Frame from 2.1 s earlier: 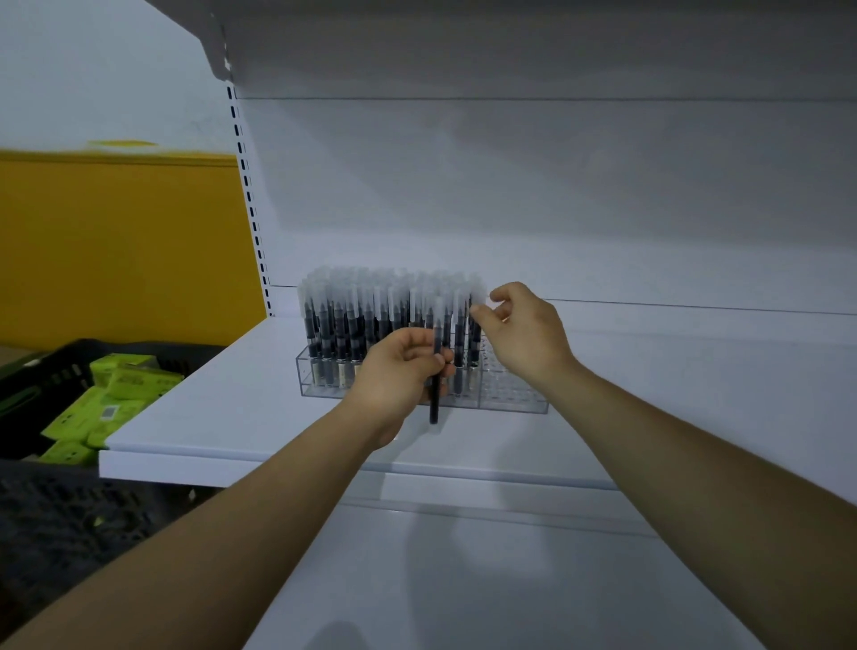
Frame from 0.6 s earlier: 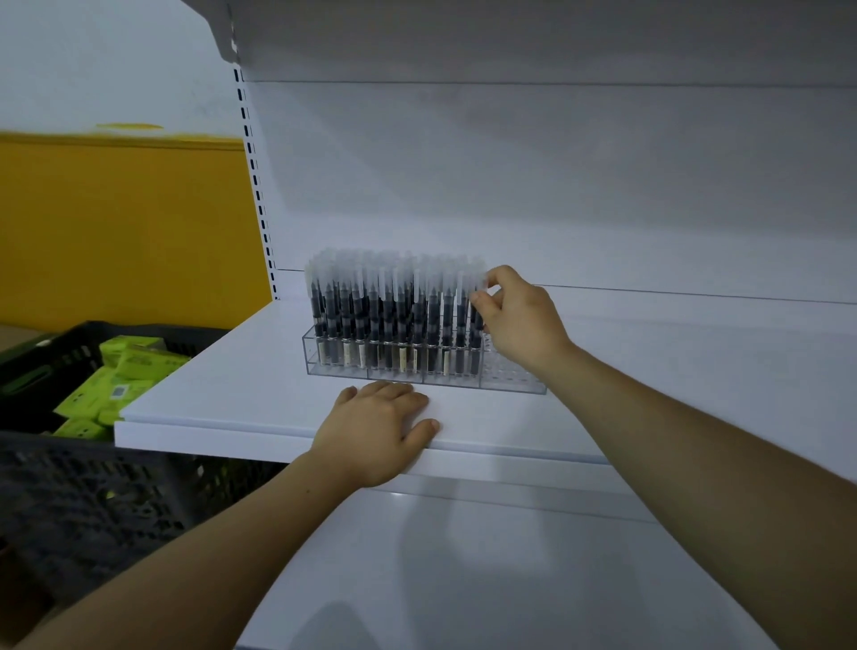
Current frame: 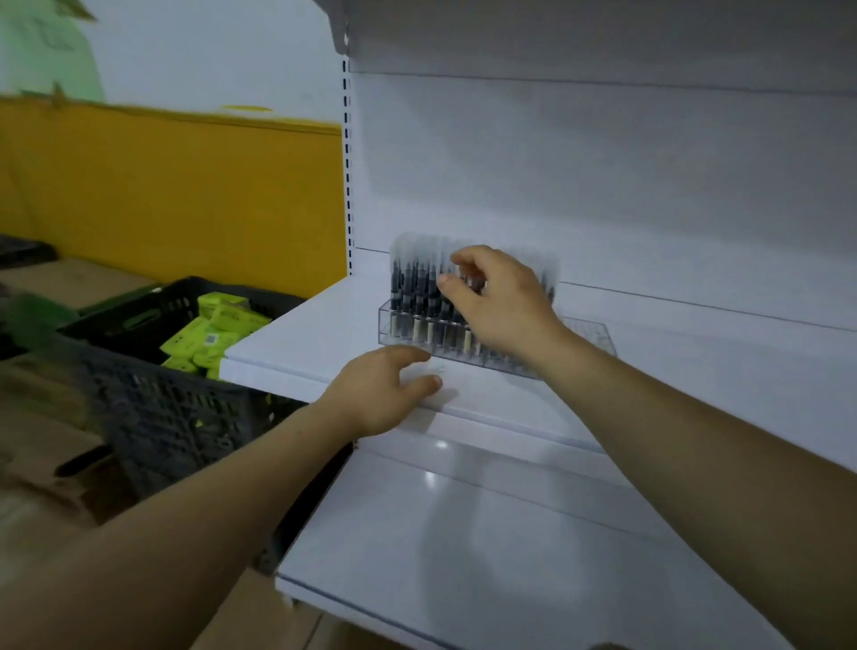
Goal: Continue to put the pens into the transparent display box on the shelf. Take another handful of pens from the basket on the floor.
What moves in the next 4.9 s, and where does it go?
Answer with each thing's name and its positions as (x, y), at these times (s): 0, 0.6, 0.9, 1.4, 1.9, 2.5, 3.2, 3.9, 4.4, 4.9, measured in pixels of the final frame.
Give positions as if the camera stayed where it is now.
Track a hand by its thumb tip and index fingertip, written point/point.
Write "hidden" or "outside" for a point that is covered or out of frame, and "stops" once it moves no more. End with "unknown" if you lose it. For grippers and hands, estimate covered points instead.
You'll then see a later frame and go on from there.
left hand: (439, 375)/(430, 349) (168, 555)/(134, 515) outside outside outside outside outside outside outside outside
right hand: (441, 271)/(450, 254) (164, 448)/(201, 396) outside/(59, 496) outside outside outside outside outside outside outside

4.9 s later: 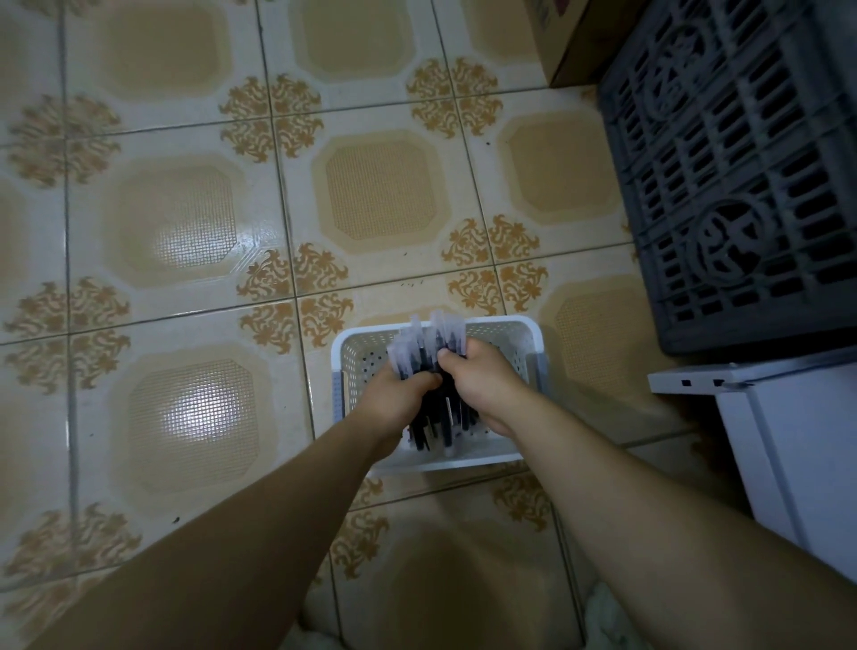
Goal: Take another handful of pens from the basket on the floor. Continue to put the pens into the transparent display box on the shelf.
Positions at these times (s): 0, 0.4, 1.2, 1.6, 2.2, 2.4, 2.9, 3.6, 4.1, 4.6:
bunch of black pens: (433, 379) (478, 363) hidden hidden hidden hidden hidden hidden hidden hidden
left hand: (434, 380)/(445, 362) (504, 354)/(506, 317) unknown
right hand: (439, 348)/(426, 341) (488, 311)/(467, 305) unknown

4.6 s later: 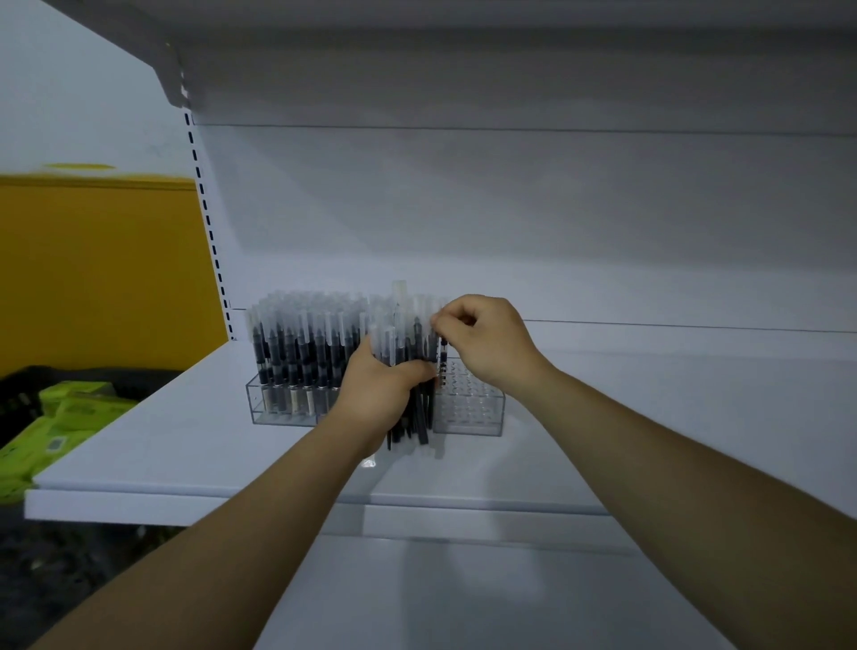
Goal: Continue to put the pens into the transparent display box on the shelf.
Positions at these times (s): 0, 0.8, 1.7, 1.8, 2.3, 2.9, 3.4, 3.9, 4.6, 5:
bunch of black pens: (403, 374) (386, 382) (401, 378) (403, 379) (377, 379) (379, 383) (401, 380) (370, 380) stops
black pen with clear cap: (433, 369) (448, 338) hidden hidden hidden hidden hidden hidden hidden hidden
black pen with clear cap: hidden hidden (423, 365) (431, 360) (460, 321) (442, 349) hidden hidden hidden hidden
black pen with clear cap: hidden hidden hidden hidden hidden hidden (427, 372) (451, 324) (455, 330) (442, 350)
left hand: (432, 370)/(420, 338) (414, 366)/(390, 342) (438, 368)/(419, 329) (436, 363)/(425, 332) (402, 363)/(392, 350) (400, 372)/(395, 351) (431, 372)/(431, 348) (391, 365)/(384, 356) (396, 374)/(394, 362) (395, 375)/(395, 363)
right hand: (434, 315)/(433, 327) (455, 302)/(454, 311) (421, 310)/(428, 313) (429, 305)/(433, 314) (471, 275)/(469, 275) (441, 311)/(444, 316) (419, 307)/(419, 321) (482, 265)/(469, 275) (474, 281)/(466, 294) (445, 305)/(445, 313)

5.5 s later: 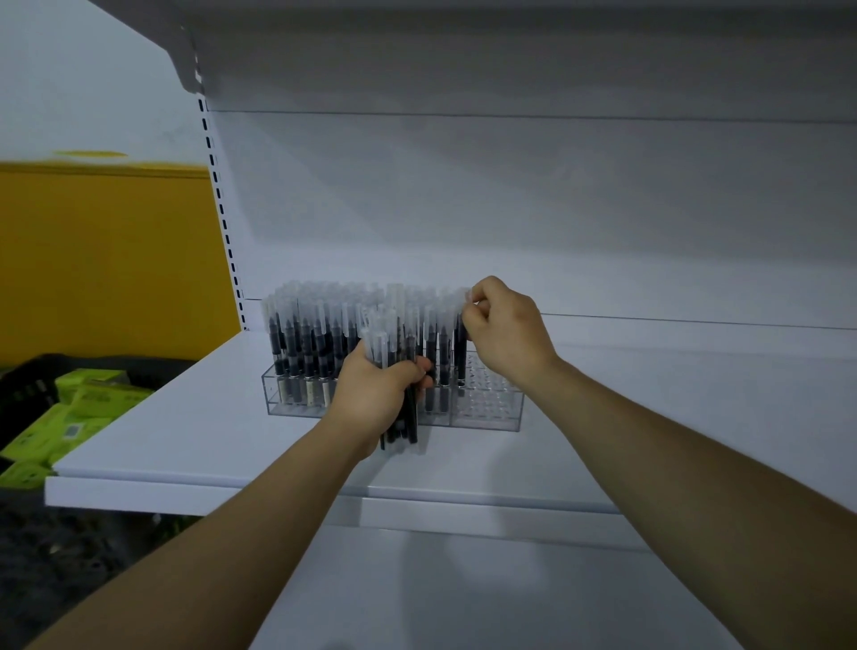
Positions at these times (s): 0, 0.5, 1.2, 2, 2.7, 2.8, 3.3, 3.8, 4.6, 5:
bunch of black pens: (394, 375) (391, 374) (392, 375) (406, 364) (402, 377) (401, 378) (410, 378) (392, 373) (397, 380) (412, 373)
black pen with clear cap: (463, 339) (472, 323) (460, 347) hidden hidden hidden hidden hidden hidden hidden
black pen with clear cap: hidden hidden hidden hidden hidden hidden (443, 353) (480, 324) (460, 358) (460, 357)
left hand: (413, 368)/(412, 353) (409, 367)/(409, 354) (410, 367)/(409, 351) (431, 350)/(436, 348) (416, 374)/(421, 368) (415, 378)/(423, 367) (443, 371)/(437, 363) (421, 360)/(410, 350) (424, 365)/(410, 356) (437, 357)/(427, 355)
right hand: (474, 300)/(472, 306) (483, 277)/(485, 287) (471, 318)/(464, 311) (468, 281)/(466, 302) (470, 294)/(465, 300) (468, 300)/(470, 296) (451, 296)/(447, 304) (494, 255)/(496, 272) (456, 306)/(468, 317) (462, 295)/(466, 310)

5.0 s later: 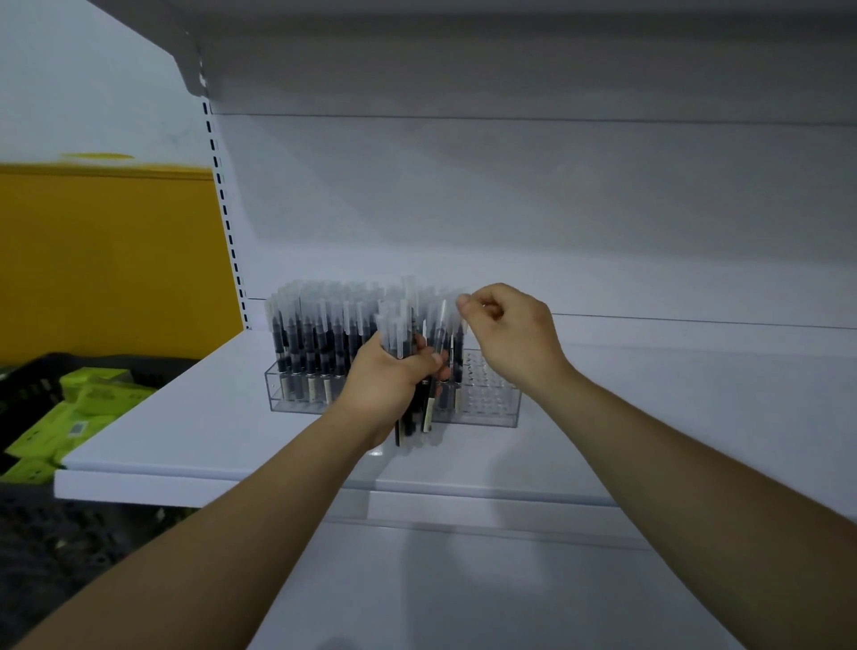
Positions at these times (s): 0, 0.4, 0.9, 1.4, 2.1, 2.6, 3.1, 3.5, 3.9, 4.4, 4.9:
bunch of black pens: (411, 370) (419, 365) (420, 379) (419, 378) (414, 376) (420, 378) (433, 377) (412, 372) (417, 376) (422, 376) (431, 368)
black pen with clear cap: (435, 367) (470, 342) (485, 311) (484, 310) (482, 311) (472, 333) (474, 335) (474, 335) hidden hidden hidden
black pen with clear cap: hidden hidden hidden hidden hidden (440, 338) (465, 335) (495, 308) (483, 315) (472, 336) hidden
left hand: (436, 354)/(426, 352) (450, 345)/(437, 345) (445, 352)/(438, 359) (442, 361)/(436, 360) (432, 362)/(431, 357) (439, 355)/(446, 359) (456, 348)/(466, 350) (430, 351)/(436, 348) (433, 363)/(442, 354) (446, 358)/(445, 354) (459, 341)/(462, 336)
right hand: (461, 293)/(465, 308) (489, 284)/(482, 296) (499, 265)/(494, 269) (495, 267)/(490, 271) (495, 261)/(492, 269) (475, 295)/(473, 299) (474, 278)/(472, 286) (514, 250)/(514, 254) (498, 262)/(500, 265) (475, 298)/(481, 305) (464, 281)/(472, 317)

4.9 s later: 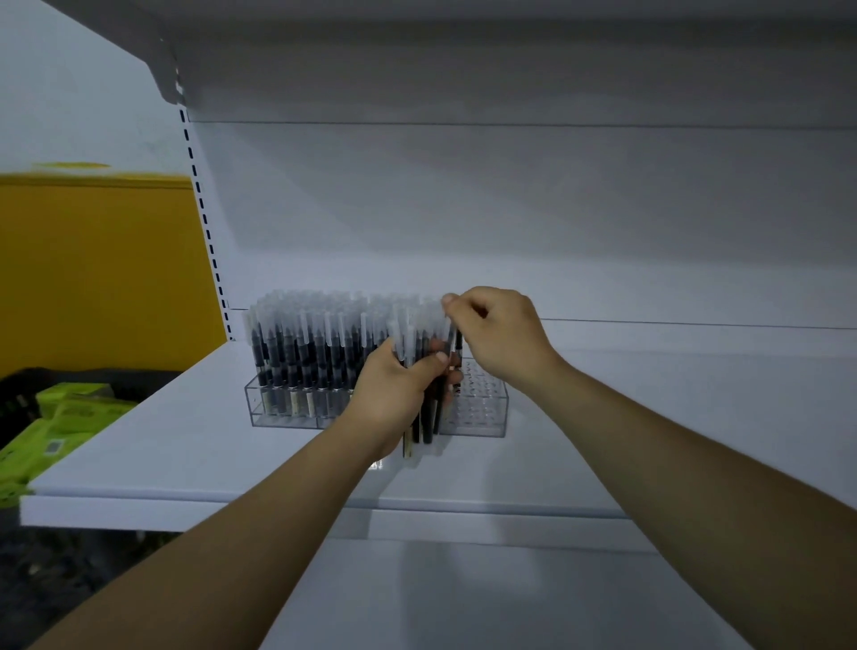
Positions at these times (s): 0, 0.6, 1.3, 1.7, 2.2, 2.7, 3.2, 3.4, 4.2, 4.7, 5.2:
bunch of black pens: (415, 379) (395, 384) (405, 387) (418, 388) (395, 390) (397, 391) (410, 391) (388, 386) (394, 397) (404, 400) (409, 390)
black pen with clear cap: (443, 365) (470, 327) (457, 351) hidden hidden hidden hidden hidden hidden hidden hidden
black pen with clear cap: hidden hidden hidden (441, 371) (477, 331) (456, 356) hidden hidden hidden hidden hidden
black pen with clear cap: hidden hidden hidden hidden hidden hidden (437, 371) (451, 342) (463, 351) (464, 354) (461, 359)
left hand: (443, 352)/(446, 346) (411, 369)/(415, 361) (421, 363)/(426, 359) (443, 356)/(456, 347) (412, 356)/(407, 341) (416, 360)/(419, 357) (435, 353)/(443, 358) (408, 345)/(417, 351) (416, 373)/(402, 372) (418, 378)/(423, 363) (418, 356)/(425, 356)
right hand: (446, 290)/(456, 326) (482, 266)/(478, 283) (462, 314)/(465, 314) (449, 306)/(450, 316) (494, 270)/(493, 278) (454, 314)/(456, 323) (438, 315)/(440, 326) (477, 280)/(467, 291) (468, 305)/(466, 314) (470, 307)/(474, 321) (464, 310)/(466, 324)

